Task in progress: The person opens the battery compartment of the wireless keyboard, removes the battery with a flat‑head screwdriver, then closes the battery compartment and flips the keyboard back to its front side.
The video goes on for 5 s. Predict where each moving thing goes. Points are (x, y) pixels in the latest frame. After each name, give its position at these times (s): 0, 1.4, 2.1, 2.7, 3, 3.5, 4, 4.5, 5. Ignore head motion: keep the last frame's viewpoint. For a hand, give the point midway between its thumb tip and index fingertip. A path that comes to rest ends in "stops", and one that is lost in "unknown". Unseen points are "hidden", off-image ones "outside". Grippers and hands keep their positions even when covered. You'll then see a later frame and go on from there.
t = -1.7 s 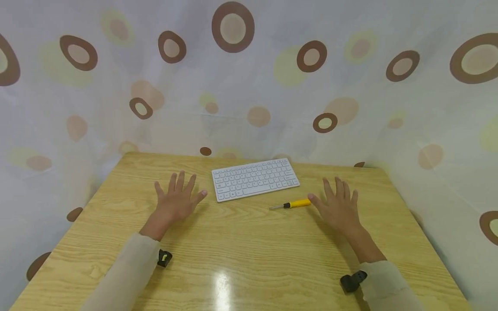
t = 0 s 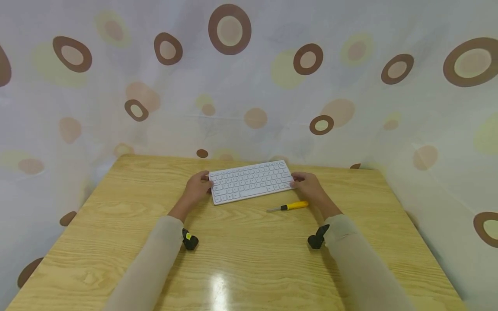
white wireless keyboard: (251, 182) (229, 186) (216, 192) (207, 201) (205, 210) (212, 224) (226, 234) (247, 234) (253, 233)
left hand: (218, 175) (197, 176) (184, 182) (174, 189) (173, 195) (177, 208) (189, 214) (207, 215) (214, 213)
right hand: (295, 177) (278, 185) (266, 192) (259, 202) (259, 211) (267, 228) (283, 238) (302, 239) (307, 237)

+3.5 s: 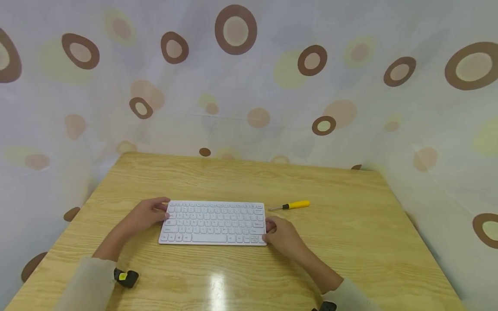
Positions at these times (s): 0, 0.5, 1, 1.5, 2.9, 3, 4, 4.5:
white wireless keyboard: (215, 222) (229, 232) (249, 232) (255, 231) (246, 214) (247, 213) (257, 206) (267, 204)
left hand: (180, 206) (192, 212) (210, 213) (217, 211) (218, 172) (220, 170) (255, 154) (274, 152)
right hand: (269, 227) (285, 237) (304, 238) (308, 236) (287, 237) (286, 238) (272, 227) (278, 185)

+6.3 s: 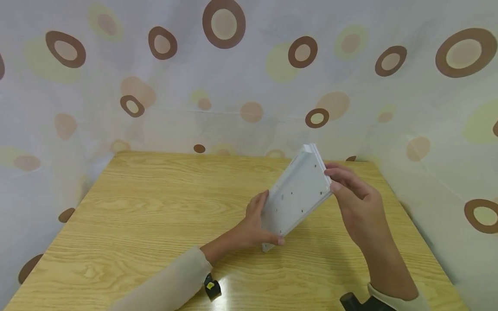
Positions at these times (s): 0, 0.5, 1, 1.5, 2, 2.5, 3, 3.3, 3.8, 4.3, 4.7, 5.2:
white wireless keyboard: (294, 199) (298, 200) (286, 207) (270, 217) (253, 225) (248, 228) stops
white battery cover: hidden (310, 154) (308, 172) (294, 189) (282, 205) (278, 211) stops
left hand: (281, 209) (282, 209) (268, 212) (254, 217) (242, 222) (239, 223) (239, 223) (240, 223) (260, 213) (278, 208) (282, 209) (282, 209)
right hand: (332, 180) (337, 181) (334, 193) (321, 209) (305, 223) (299, 231) (299, 232) (298, 228) (295, 209) stops

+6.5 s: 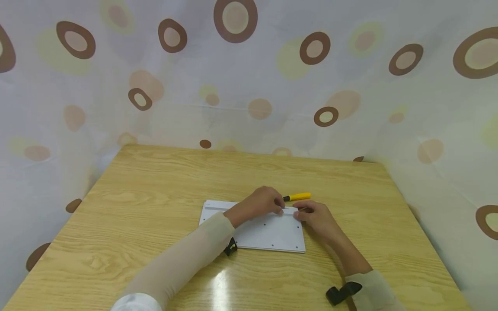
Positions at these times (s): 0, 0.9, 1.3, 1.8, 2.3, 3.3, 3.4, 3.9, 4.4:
white battery cover: (285, 210) (285, 210) (285, 210) (270, 197) (232, 191) (217, 188) stops
left hand: (288, 209) (288, 208) (288, 207) (272, 195) (237, 188) (223, 184) (227, 183) (262, 199) (277, 206)

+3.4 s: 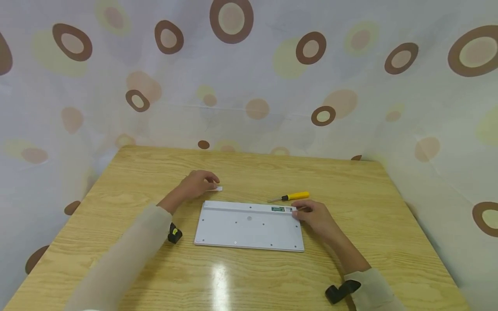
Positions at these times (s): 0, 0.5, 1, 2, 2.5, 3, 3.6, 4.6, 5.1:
yellow-handled screwdriver: (292, 196) (292, 196) (292, 196) (292, 197) (295, 195) (301, 194) (306, 192) (299, 192) (295, 191)
left hand: (226, 184) (260, 199) (276, 206) stops
right hand: (296, 207) (296, 207) (297, 206) (304, 193) (307, 193) (314, 191) (319, 182) (307, 179) (300, 179)

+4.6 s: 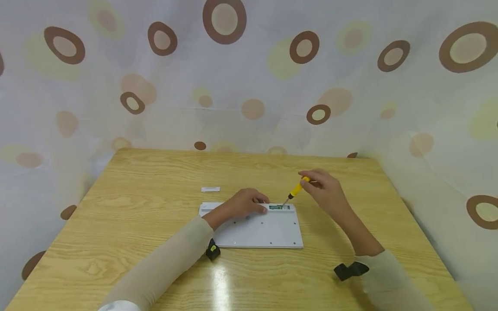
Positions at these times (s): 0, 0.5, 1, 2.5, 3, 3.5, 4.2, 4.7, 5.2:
yellow-handled screwdriver: (296, 190) (292, 190) (308, 196) (313, 200) (311, 201) (312, 213) (337, 210) (358, 215) (357, 215)
right hand: (303, 178) (296, 177) (320, 185) (329, 192) (326, 192) (322, 210) (343, 213) (361, 215) (359, 216)

